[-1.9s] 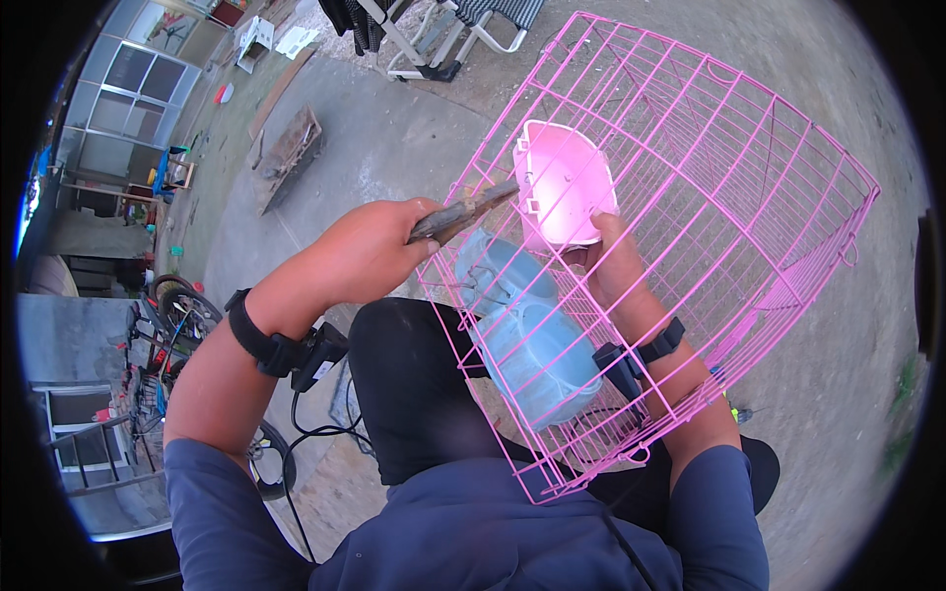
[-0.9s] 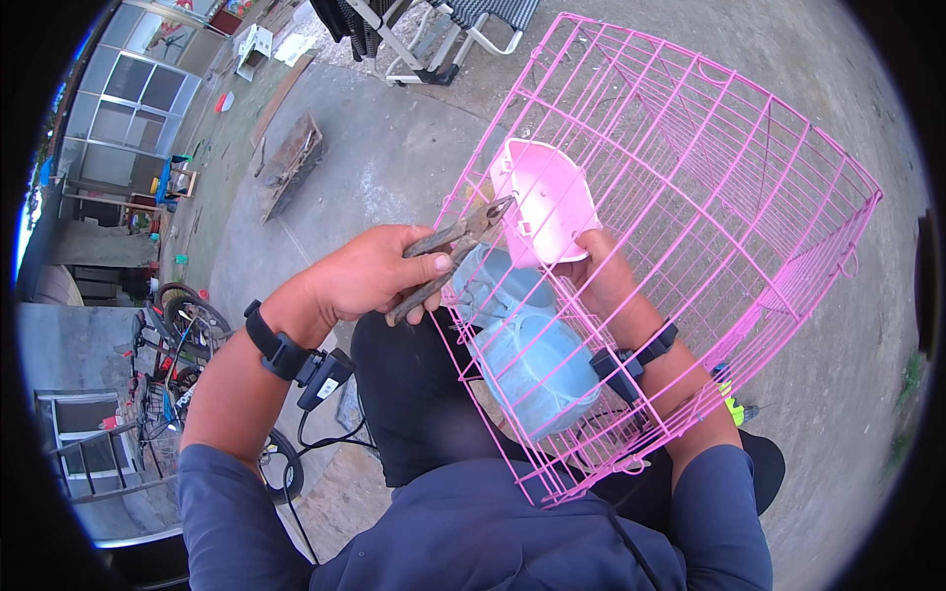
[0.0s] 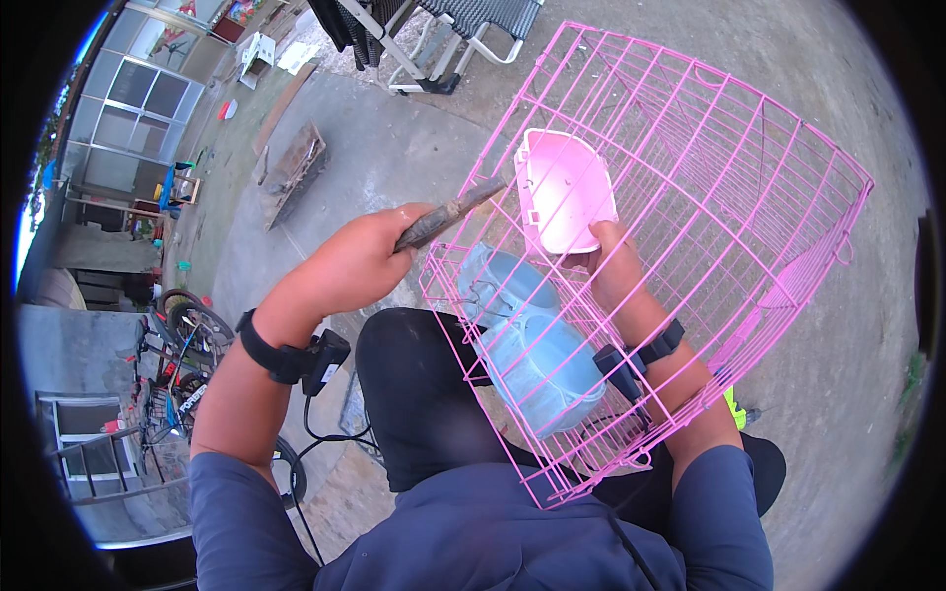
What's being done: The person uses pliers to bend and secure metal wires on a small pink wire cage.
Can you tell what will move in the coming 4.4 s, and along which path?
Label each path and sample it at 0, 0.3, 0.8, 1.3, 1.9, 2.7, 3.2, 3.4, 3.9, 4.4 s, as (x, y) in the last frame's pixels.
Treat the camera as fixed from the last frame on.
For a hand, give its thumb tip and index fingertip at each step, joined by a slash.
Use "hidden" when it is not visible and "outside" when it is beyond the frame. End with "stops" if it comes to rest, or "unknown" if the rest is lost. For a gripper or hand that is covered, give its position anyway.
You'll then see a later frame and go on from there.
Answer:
rusty metal pliers: (445, 216) (456, 203) (454, 208) (458, 203) (459, 206) (459, 215) (447, 211) (442, 211) (421, 226) (422, 243)
pink plastic feeder tray: (566, 194) (560, 196) (561, 198) (560, 203) (557, 206) (552, 210) (551, 209) (554, 208) (548, 216) (560, 214)
left hand: (405, 253)/(432, 219) (396, 229)/(422, 182) (388, 237)/(413, 180) (388, 228)/(414, 169) (394, 218)/(410, 181) (397, 225)/(405, 214) (387, 219)/(401, 207) (382, 218)/(394, 205) (378, 242)/(380, 230) (387, 262)/(386, 251)
right hand: (590, 221)/(574, 206) (587, 223)/(574, 202) (586, 225)/(578, 198) (585, 228)/(574, 203) (583, 228)/(571, 208) (582, 227)/(563, 216) (581, 226)/(562, 216) (584, 226)/(568, 211) (580, 238)/(581, 199) (588, 234)/(586, 203)

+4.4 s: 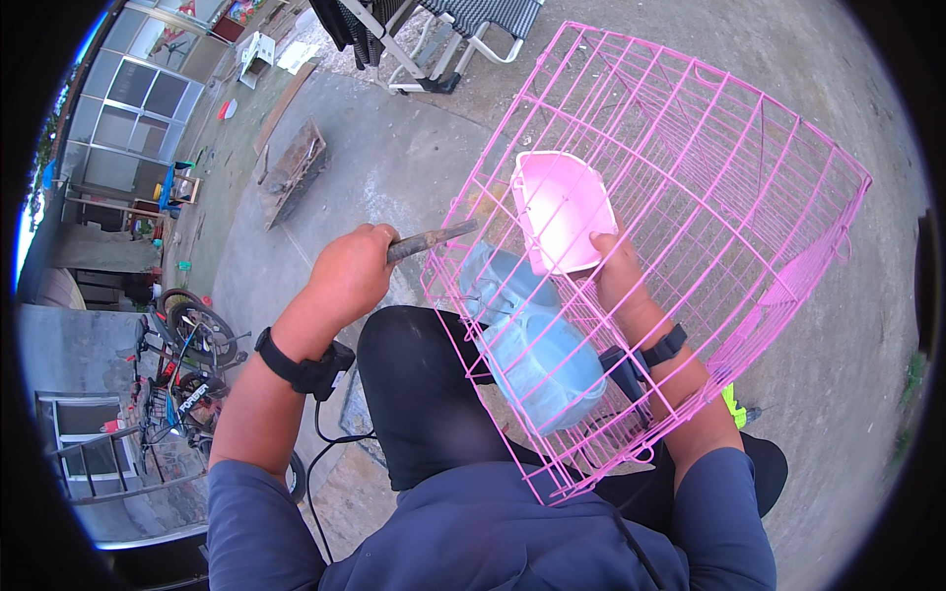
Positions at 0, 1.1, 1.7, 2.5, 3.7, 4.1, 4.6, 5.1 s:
pink plastic feeder tray: (563, 213) (554, 229) (555, 230) (536, 216) (529, 225) (530, 225) (537, 210) (536, 215)
left hand: (390, 259)/(390, 248) (427, 249)/(425, 243) (429, 256)/(427, 244) (426, 261)/(427, 242) unknown
right hand: (592, 233)/(589, 201) (603, 211)/(554, 222) (612, 213)/(551, 214) (587, 207)/(545, 208) (569, 231)/(533, 233) (570, 227)/(540, 245) (560, 236)/(548, 222) (559, 244)/(548, 224)

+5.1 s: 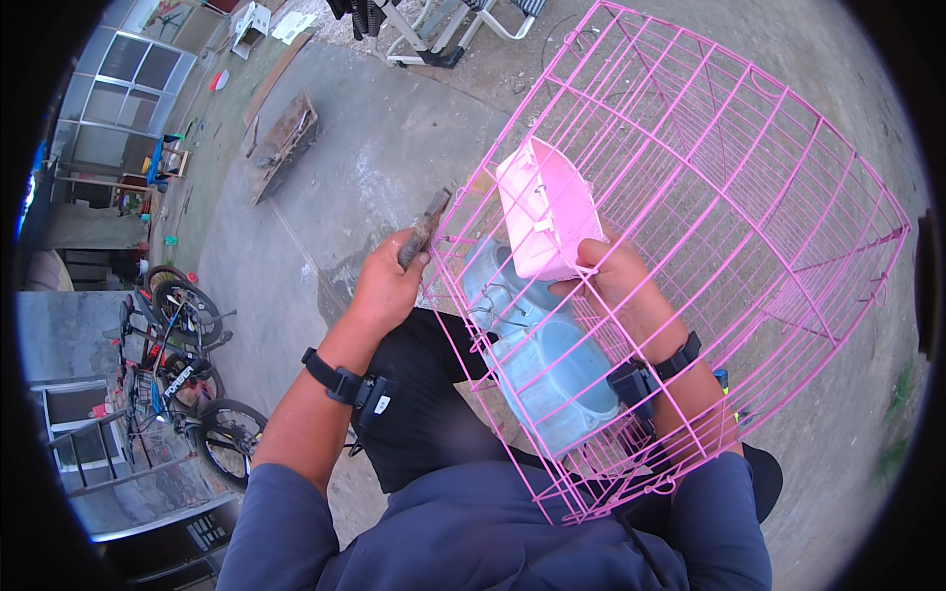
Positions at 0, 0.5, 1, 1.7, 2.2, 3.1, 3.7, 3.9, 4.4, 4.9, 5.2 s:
rusty metal pliers: (424, 229) (424, 229) (424, 228) (411, 217) (490, 152) (503, 148) (499, 145) (499, 144) (494, 140) (494, 142) (488, 147)
pink plastic feeder tray: (548, 210) (545, 219) (535, 233) (531, 240) (525, 256) stops
left hand: (423, 257)/(421, 235) (425, 256)/(422, 233) (421, 254)/(422, 237) (416, 243)/(410, 222) (508, 200)/(477, 179) (505, 194)/(492, 182) (498, 193)/(485, 178) (498, 194)/(485, 175) (497, 194)/(487, 174) (498, 194)/(492, 184) (495, 195)/(484, 191)
right hand: (573, 245)/(559, 219) (577, 250)/(567, 213) (571, 257)/(561, 196) (557, 251)/(541, 210) (553, 268)/(531, 217) (560, 260)/(535, 218) (565, 268)/(530, 215) (567, 267)/(532, 214) (577, 243)/(545, 202) (564, 253)/(536, 214) (566, 245)/(543, 208)

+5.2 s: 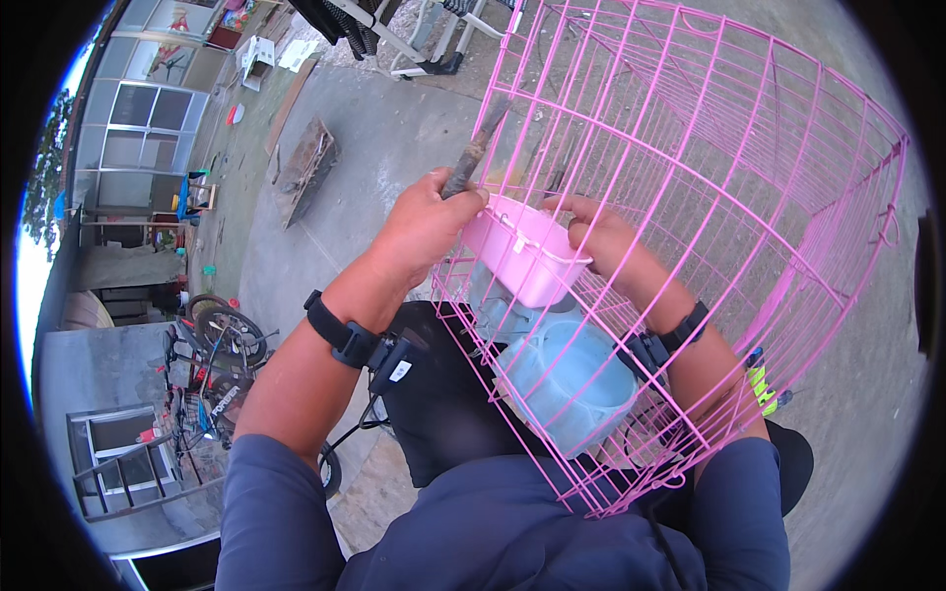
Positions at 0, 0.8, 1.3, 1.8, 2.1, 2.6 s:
rusty metal pliers: (473, 151) (457, 157) (478, 160) (473, 167) (473, 171) (522, 161)
pink wire cage: (667, 230) (655, 236) (663, 246) (661, 243) (658, 252) (706, 195)
pink plastic feeder tray: (525, 250) (528, 239) (541, 230) (540, 230) (543, 234) (597, 212)
left hand: (486, 196)/(478, 193) (478, 194)/(468, 181) (484, 195)/(474, 187) (482, 198)/(468, 186) (483, 197)/(468, 181) (533, 195)/(523, 182)
right hand: (568, 236)/(543, 201) (607, 232)/(576, 222) (710, 274)/(683, 263) (834, 310)/(795, 282) (821, 280)/(802, 270) (846, 213)/(833, 192)

